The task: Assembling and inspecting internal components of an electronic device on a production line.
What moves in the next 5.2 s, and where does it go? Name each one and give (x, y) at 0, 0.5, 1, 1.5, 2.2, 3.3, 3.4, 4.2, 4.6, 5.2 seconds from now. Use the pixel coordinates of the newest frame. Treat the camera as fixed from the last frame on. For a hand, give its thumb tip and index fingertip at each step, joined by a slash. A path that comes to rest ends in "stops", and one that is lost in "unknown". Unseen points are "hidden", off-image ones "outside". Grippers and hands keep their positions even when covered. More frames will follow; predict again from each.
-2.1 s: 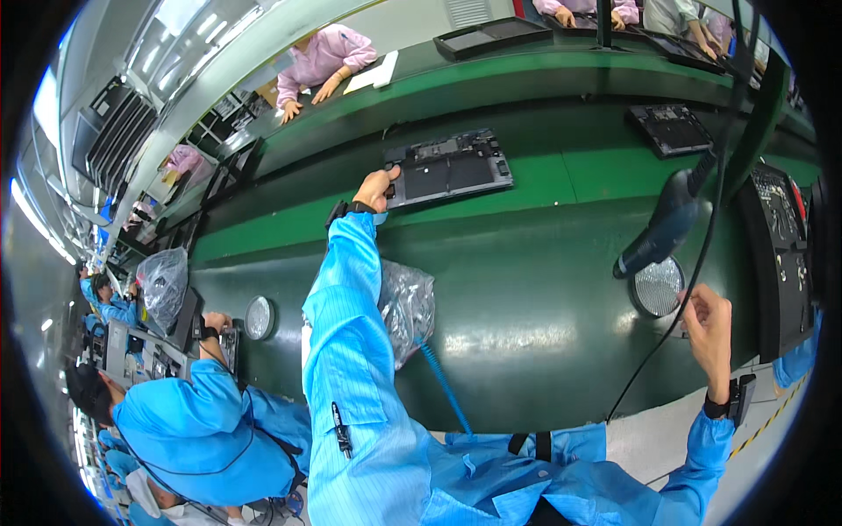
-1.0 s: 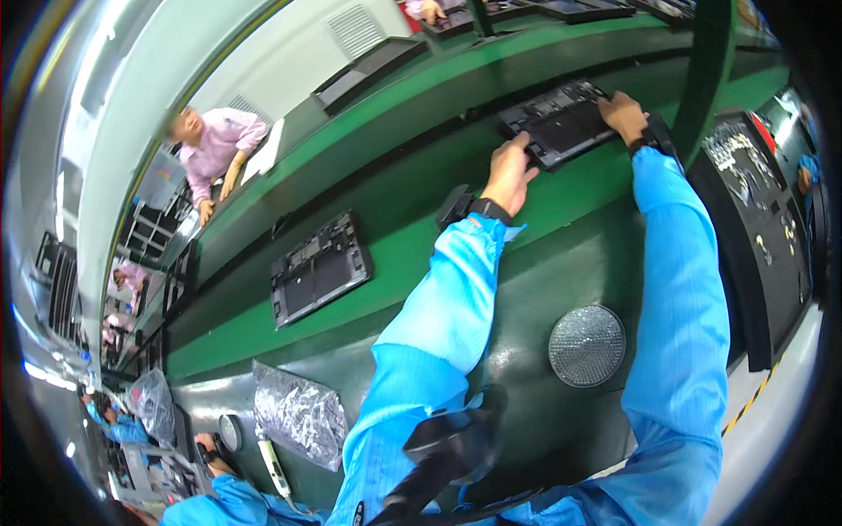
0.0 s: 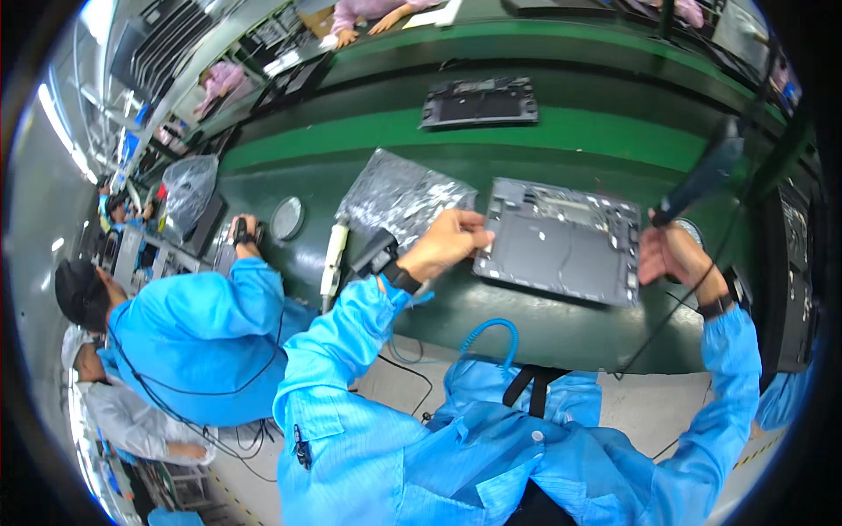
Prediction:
open tablet chassis: (559, 242) (546, 289) stops
black electric screwdriver: (701, 178) (701, 178) (701, 178) (701, 178) (701, 178) (701, 178) (701, 178) (763, 239) (759, 237) (754, 239)
small metal bracket: hidden hidden hidden (598, 296) (601, 277) hidden hidden hidden hidden hidden
left hand: (493, 236)/(483, 224) (452, 233)/(459, 225) (456, 205)/(453, 203) (594, 297)/(592, 283) (571, 306)/(594, 272) (575, 310)/(603, 276) (573, 311)/(601, 277) (557, 308)/(588, 277) unknown
right hand: (653, 205)/(642, 244) (648, 284)/(641, 298) (626, 279)/(619, 290) (604, 312)/(608, 297) (610, 296)/(611, 277) (640, 289)/(661, 244) (653, 270)/(685, 211) (748, 231)/(741, 229) (742, 234)/(734, 238) (740, 236)/(734, 239)

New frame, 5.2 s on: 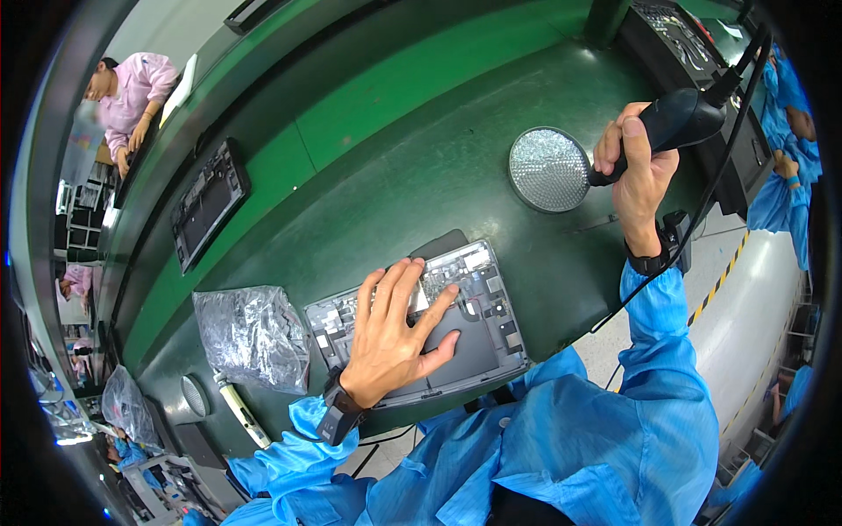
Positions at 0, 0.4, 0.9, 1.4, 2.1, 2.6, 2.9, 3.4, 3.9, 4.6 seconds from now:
black electric screwdriver: (663, 130) (659, 132) (485, 233) (469, 243) (473, 244) (476, 246) (472, 244) (470, 250) (471, 247) (604, 161)
left hand: (446, 335)/(452, 289) (449, 335)/(454, 292) (459, 325)/(460, 278) unknown
right hand: (628, 115)/(618, 121) (631, 117)/(620, 114) (440, 226)/(439, 224) (439, 232)/(439, 222) (440, 233)/(443, 221) (442, 234)/(444, 219) (440, 236)/(442, 220) (434, 242)/(439, 225) (430, 241)/(436, 224) (556, 153)/(528, 104)

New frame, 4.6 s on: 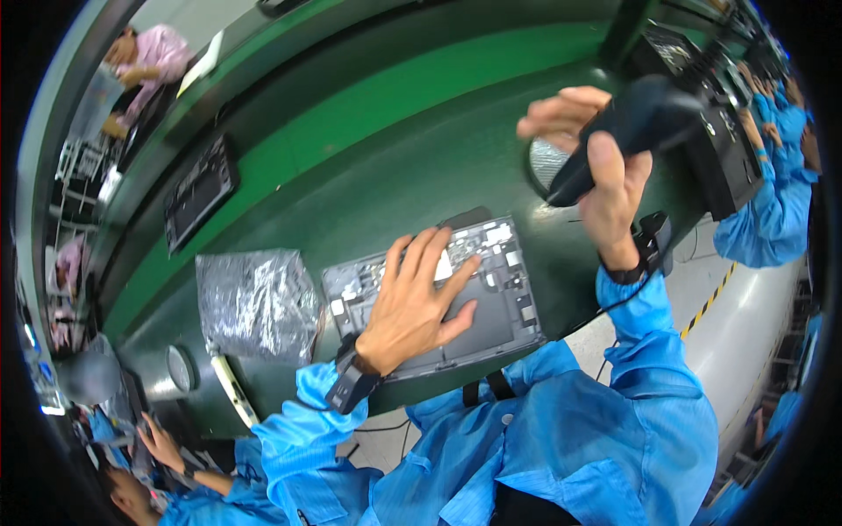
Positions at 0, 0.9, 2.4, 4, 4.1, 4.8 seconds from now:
black electric screwdriver: (628, 131) (666, 128) (580, 171) (591, 187) stops
left hand: (468, 307)/(480, 262) (459, 307)/(473, 265) (484, 256)/(469, 236) (493, 249)/(486, 240) stops
right hand: (589, 129)/(567, 93) (641, 112)/(630, 118) (539, 179)/(516, 170) (584, 189)/(538, 160) (582, 189)/(537, 160) (564, 200)/(527, 171)

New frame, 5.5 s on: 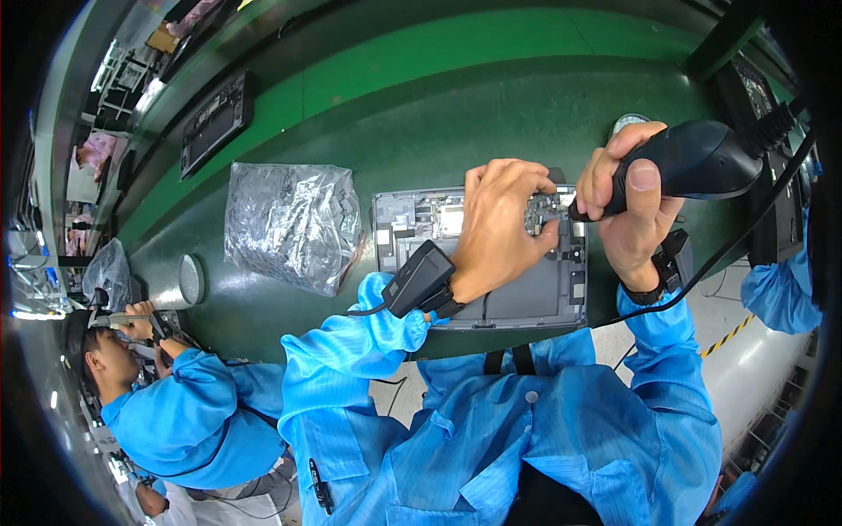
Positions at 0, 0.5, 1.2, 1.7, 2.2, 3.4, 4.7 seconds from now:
black electric screwdriver: (675, 164) (670, 163) (663, 166) (661, 164) (659, 162) (652, 162) (668, 87)
right hand: (635, 163)/(613, 142) (630, 162)/(608, 139) (617, 163)/(600, 144) (615, 161)/(598, 144) (607, 153)/(594, 145) (595, 153)/(586, 153) (551, 176)/(543, 158)

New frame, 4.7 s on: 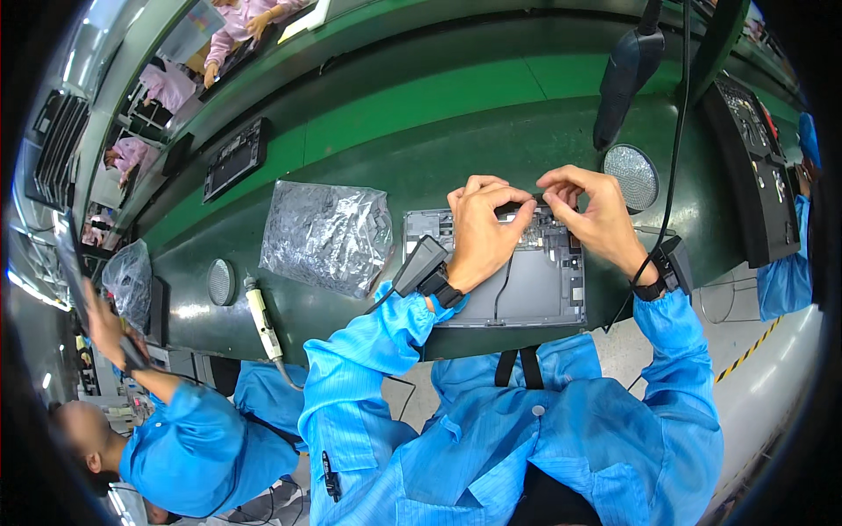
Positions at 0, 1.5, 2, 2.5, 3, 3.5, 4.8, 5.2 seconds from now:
left hand: (531, 210)/(527, 203) (510, 237)/(506, 209) (512, 236)/(507, 208) (512, 234)/(507, 205) (515, 236)/(508, 207) (515, 235)/(508, 206) (511, 236)/(509, 213) (511, 238)/(512, 216)
right hand: (550, 197)/(544, 183) (524, 207)/(527, 203) (526, 204)/(525, 198) (526, 206)/(525, 199) (527, 205)/(525, 200) (527, 203)/(528, 198) (523, 200)/(524, 195) (518, 200)/(524, 199)

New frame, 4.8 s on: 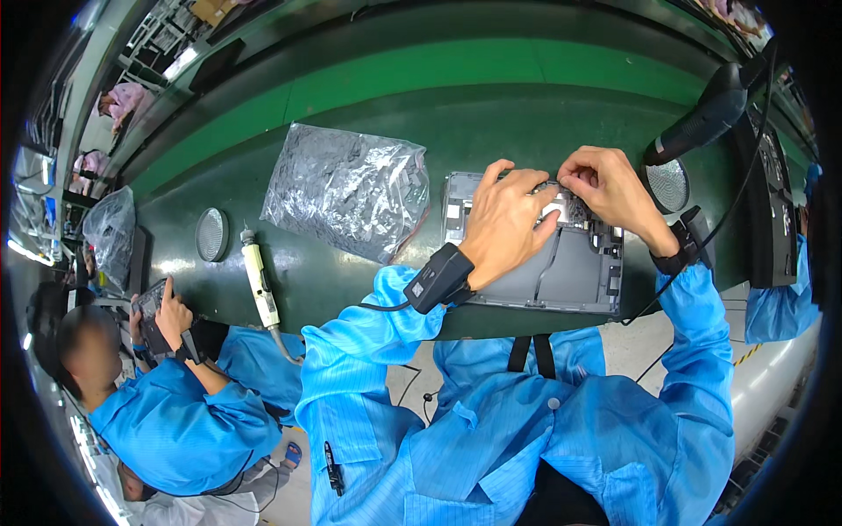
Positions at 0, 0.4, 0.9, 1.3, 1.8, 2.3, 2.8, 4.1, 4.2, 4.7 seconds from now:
thin black pry tool: hidden hidden hidden (670, 229) (675, 240) (588, 160) (583, 170) (582, 172) (605, 179) (637, 221)
left hand: (552, 214)/(553, 191) (552, 217)/(555, 194) (551, 217)/(555, 194) (535, 217)/(543, 193) (538, 215)/(544, 192) (545, 220)/(554, 194) (551, 221)/(558, 194) (553, 221)/(558, 197) (553, 220)/(557, 196) (544, 218)/(547, 193)
right hand: (568, 180)/(568, 175) (561, 179)/(564, 180) (561, 179)/(564, 176) (689, 241)/(690, 228) (681, 247)/(683, 239) (574, 169)/(571, 164) (574, 177)/(570, 174) (576, 185)/(573, 182) (596, 195)/(595, 188) (637, 231)/(643, 214)

